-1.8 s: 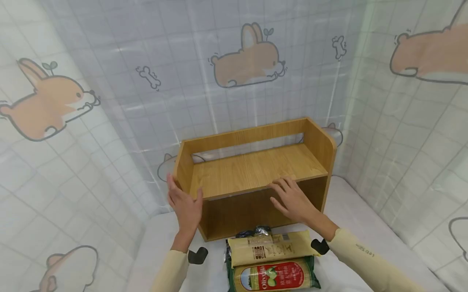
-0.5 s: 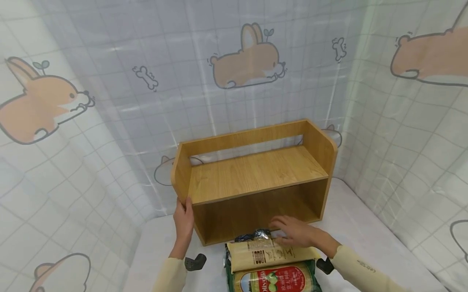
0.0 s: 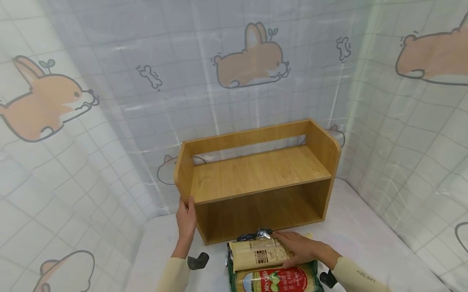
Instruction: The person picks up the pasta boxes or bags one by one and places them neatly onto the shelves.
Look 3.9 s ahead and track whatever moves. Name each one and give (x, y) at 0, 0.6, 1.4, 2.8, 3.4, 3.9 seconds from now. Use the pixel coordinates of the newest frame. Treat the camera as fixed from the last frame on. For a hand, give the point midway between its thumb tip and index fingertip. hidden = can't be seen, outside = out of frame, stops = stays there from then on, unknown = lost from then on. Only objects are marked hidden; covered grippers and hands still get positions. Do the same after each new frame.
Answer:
cream-yellow pasta bag: (273, 251) (272, 251) (272, 249) (276, 222) (278, 206) (279, 191)
right hand: (270, 251) (270, 252) (269, 249) (279, 224) (284, 210) (284, 197)

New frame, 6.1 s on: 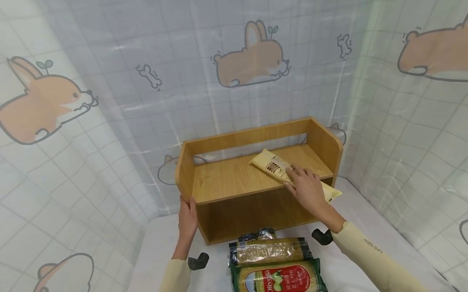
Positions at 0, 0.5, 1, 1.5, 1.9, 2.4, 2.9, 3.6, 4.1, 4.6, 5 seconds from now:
cream-yellow pasta bag: (294, 176) (291, 177) (289, 177) (291, 174) (301, 169) (310, 167) (315, 167) stops
right hand: (280, 178) (283, 178) (280, 183) (281, 177) (289, 169) (296, 167) (299, 167) (290, 181) (275, 201) (271, 231) (277, 248)

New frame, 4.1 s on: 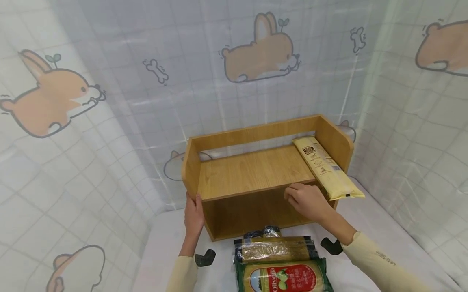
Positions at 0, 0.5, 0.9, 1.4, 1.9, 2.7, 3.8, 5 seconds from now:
clear spaghetti bag with dark blue ends: (274, 249) (274, 249) (274, 249) (275, 249) (275, 248) (275, 246) (266, 223) (267, 191)
right hand: (282, 200) (278, 230) (283, 247) (286, 251) (285, 251) (282, 245) (286, 222) (288, 200)

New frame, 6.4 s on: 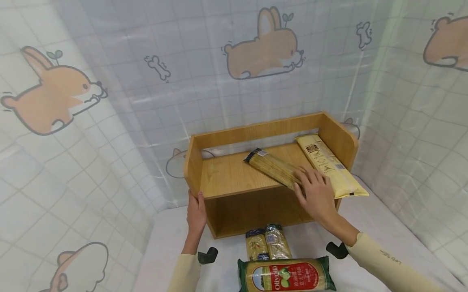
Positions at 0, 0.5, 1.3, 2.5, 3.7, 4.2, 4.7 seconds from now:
clear spaghetti bag with dark blue ends: (282, 171) (282, 172) (296, 165) (301, 165) stops
right hand: (289, 178) (282, 187) (286, 177) (284, 183) (282, 276) (282, 281) (281, 273)

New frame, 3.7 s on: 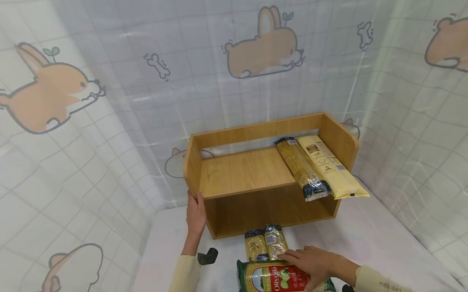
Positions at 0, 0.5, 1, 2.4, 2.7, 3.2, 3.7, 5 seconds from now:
green and red Olivoila pasta bag: (284, 277) (285, 276) (282, 270) (273, 232) (266, 220) (267, 197) (263, 186) (274, 170)
right hand: (282, 277) (282, 282) (281, 274) (276, 243) (273, 233) (273, 214) (268, 204) (266, 181)

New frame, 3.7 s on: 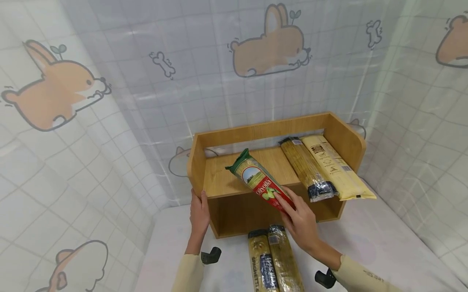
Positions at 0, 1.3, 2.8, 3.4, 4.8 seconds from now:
green and red Olivoila pasta bag: (268, 187) (279, 170) stops
right hand: (272, 204) (270, 181) (269, 176) (269, 173) (266, 178)

